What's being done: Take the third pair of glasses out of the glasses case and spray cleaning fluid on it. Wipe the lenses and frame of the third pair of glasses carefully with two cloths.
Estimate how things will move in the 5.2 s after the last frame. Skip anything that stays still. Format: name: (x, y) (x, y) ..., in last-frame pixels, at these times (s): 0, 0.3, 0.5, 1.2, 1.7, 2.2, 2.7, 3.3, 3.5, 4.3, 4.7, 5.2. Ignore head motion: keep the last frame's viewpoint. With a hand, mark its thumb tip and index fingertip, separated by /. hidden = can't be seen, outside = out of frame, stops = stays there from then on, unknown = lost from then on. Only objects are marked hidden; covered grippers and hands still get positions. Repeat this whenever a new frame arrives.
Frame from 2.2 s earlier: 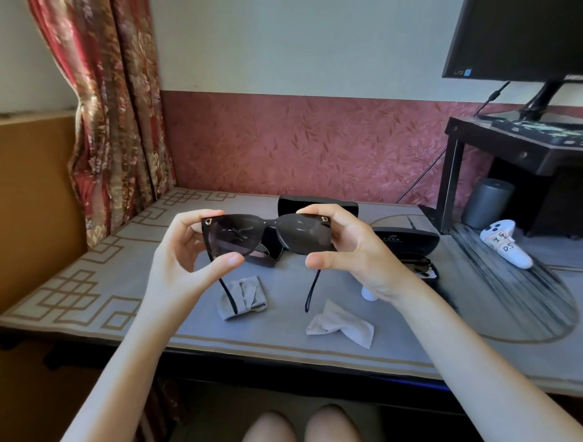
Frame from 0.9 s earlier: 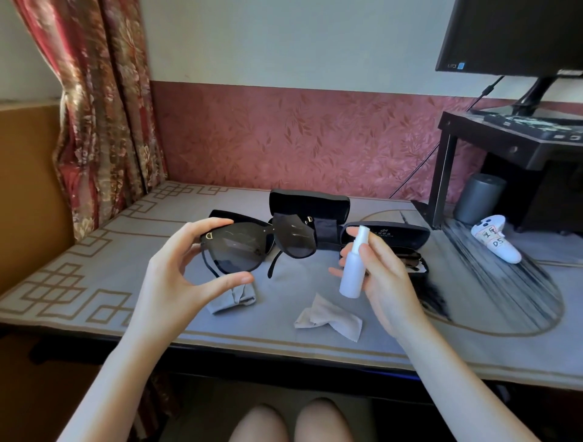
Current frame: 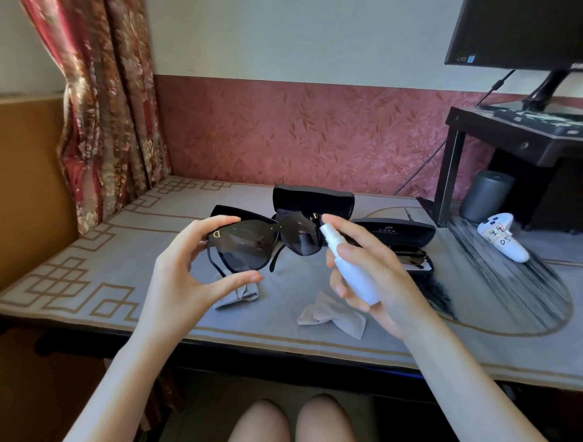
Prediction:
black sunglasses with gold logos: (272, 240) (274, 240) (276, 241) (278, 240) (278, 242) (274, 242) (275, 238) (267, 236) (248, 228) (212, 229) (220, 233) (223, 237)
small white spray bottle: (352, 267) (357, 267) (362, 265) (353, 254) (346, 255) (316, 262) (389, 267) (390, 274) (373, 284) stops
gray cleaning cloth: (238, 295) (238, 295) (238, 295) (238, 295) (238, 295) (238, 295) (238, 295) (238, 295) (238, 295) (252, 299) (257, 300) (265, 293)
left hand: (261, 280)/(242, 220) (263, 280)/(245, 221) (265, 281)/(247, 221) (269, 279)/(249, 220) (270, 280)/(248, 222) (276, 276)/(255, 221) (268, 274)/(246, 220) (258, 269)/(237, 217) (243, 263)/(216, 211) (204, 264)/(174, 211) (215, 269)/(183, 215) (213, 276)/(189, 218)
right hand: (332, 256)/(319, 221) (335, 264)/(321, 222) (340, 263)/(327, 219) (339, 258)/(331, 222) (331, 262)/(321, 222) (299, 268)/(287, 225) (377, 261)/(388, 223) (374, 262)/(368, 243) (301, 288)/(292, 285) (294, 293)/(280, 296) (263, 298)/(274, 287) (289, 278)/(295, 283)

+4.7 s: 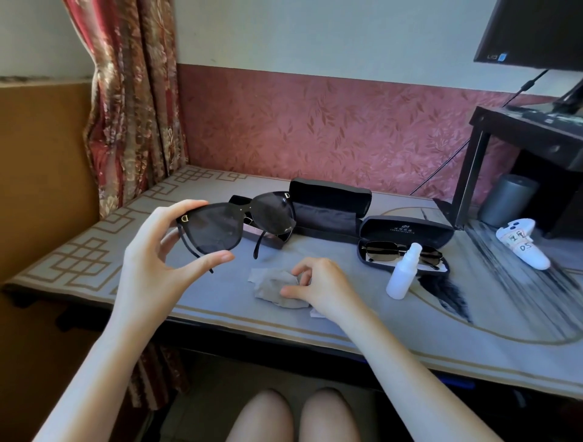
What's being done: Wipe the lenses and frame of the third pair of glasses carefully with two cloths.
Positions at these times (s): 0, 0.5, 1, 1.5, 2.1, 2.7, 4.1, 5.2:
black sunglasses with gold logos: (242, 221) (245, 224) (253, 230) (250, 231) (264, 239) (278, 235) (280, 235) (292, 232)
gray cleaning cloth: (278, 287) (287, 281) (308, 227) (274, 236) (299, 257) (317, 246) (319, 240) (341, 240)
left hand: (236, 255)/(208, 201) (234, 262)/(213, 204) (239, 269)/(223, 210) (238, 265)/(220, 209) (250, 277)/(239, 215) (254, 271)/(243, 211) (269, 270)/(256, 210) (269, 266)/(253, 204)
right hand: (277, 288)/(288, 278) (304, 270)/(309, 276) (318, 185)/(314, 191) (304, 214)/(289, 219) (303, 269)/(300, 250) (304, 222)/(298, 233) (287, 219)/(318, 230) (328, 226)/(309, 217)

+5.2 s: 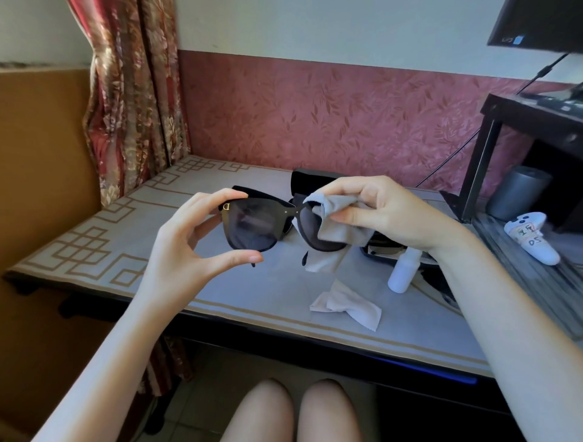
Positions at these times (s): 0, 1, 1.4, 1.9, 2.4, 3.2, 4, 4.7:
black sunglasses with gold logos: (289, 222) (287, 223) (292, 224) (289, 224) (296, 221) (296, 227) (303, 224) (307, 228)
gray cleaning cloth: (334, 230) (331, 228) (353, 237) (324, 234) (340, 220) (329, 235) (286, 229) (278, 246)
left hand: (265, 257)/(249, 193) (261, 257)/(245, 193) (263, 257)/(248, 193) (275, 259)/(258, 195) (270, 254)/(253, 193) (280, 261)/(267, 200) (278, 256)/(259, 194) (296, 235)/(295, 224)
right hand: (327, 216)/(308, 208) (321, 239)/(306, 207) (342, 254)/(311, 213) (299, 212)/(313, 220) (333, 199)/(320, 206) (314, 217)/(312, 222) (321, 258)/(315, 202) (315, 255)/(309, 208)

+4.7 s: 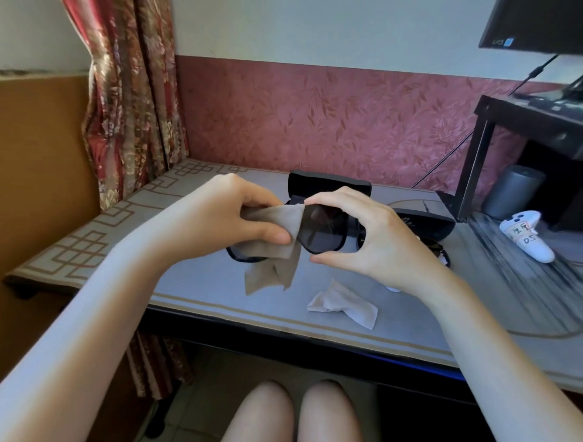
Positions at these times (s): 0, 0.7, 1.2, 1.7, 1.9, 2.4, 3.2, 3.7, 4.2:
gray cleaning cloth: (274, 247) (267, 252) (267, 228) (275, 255) (275, 243) (263, 230) (274, 232) (253, 227) (250, 226)
left hand: (291, 236)/(290, 225) (297, 257)/(275, 241) (283, 205)/(262, 219) (309, 249)/(287, 232) (307, 208)/(264, 224) (290, 258)/(287, 207) (294, 198)/(256, 219) (270, 248)/(279, 202) (269, 202)/(264, 214)
right hand: (310, 255)/(304, 208) (315, 262)/(309, 210) (321, 254)/(317, 203) (317, 263)/(313, 210) (317, 258)/(315, 206) (327, 256)/(324, 203) (320, 256)/(318, 205) (330, 256)/(327, 202) (325, 258)/(322, 202)

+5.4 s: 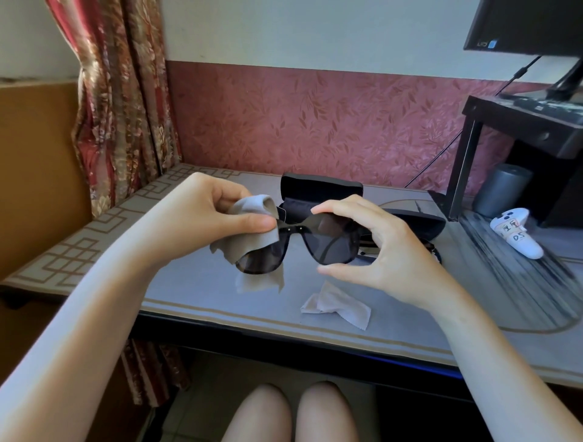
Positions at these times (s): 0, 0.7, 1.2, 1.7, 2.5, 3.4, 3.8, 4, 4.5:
black sunglasses with gold logos: (297, 240) (295, 236) (307, 219) (294, 224) (253, 221) (256, 235) (260, 238) stops
gray cleaning cloth: (251, 238) (253, 221) (246, 269) (262, 274) stops
white cleaning cloth: (337, 304) (337, 304) (337, 304) (337, 304) (337, 304) (326, 304) (329, 248) (309, 189) (291, 245)
left hand: (277, 221)/(258, 228) (259, 198)/(245, 217) (253, 253)/(248, 263) (259, 266)/(224, 185) (242, 254)/(230, 200) (245, 269)/(234, 215) (249, 271)/(240, 217) (251, 273)/(243, 217) (253, 271)/(244, 214)
right hand: (316, 268)/(310, 216) (314, 265)/(308, 214) (320, 250)/(323, 205) (307, 254)/(307, 209) (318, 280)/(329, 272) (327, 298)/(329, 299) (344, 217)/(339, 223) (319, 171)/(311, 176) (301, 213)/(284, 201)

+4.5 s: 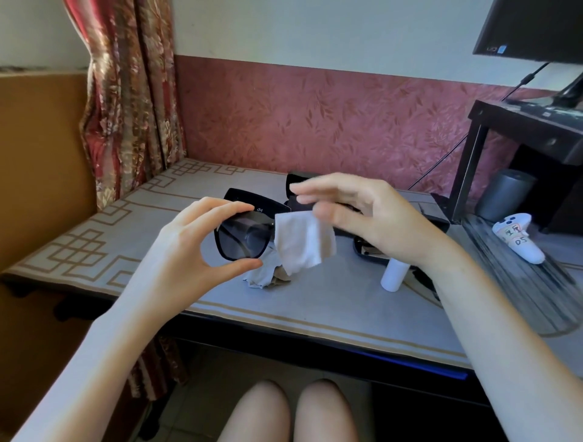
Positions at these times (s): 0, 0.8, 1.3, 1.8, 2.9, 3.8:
black sunglasses with gold logos: (271, 234) (284, 236) (290, 240) (289, 239) (287, 233) (276, 225)
white cleaning cloth: (303, 241) (333, 236) (324, 250) (318, 236) (339, 242) (361, 229)
left hand: (262, 266)/(254, 210) (268, 264)/(260, 208) (273, 267)/(269, 213) (273, 267)/(264, 210) (271, 262)/(263, 207) (264, 254)/(249, 203)
right hand: (312, 210)/(294, 198) (319, 216)/(305, 225) (302, 254)/(310, 244) (298, 217)/(312, 239) (327, 253)/(311, 225) (368, 204)/(338, 224)

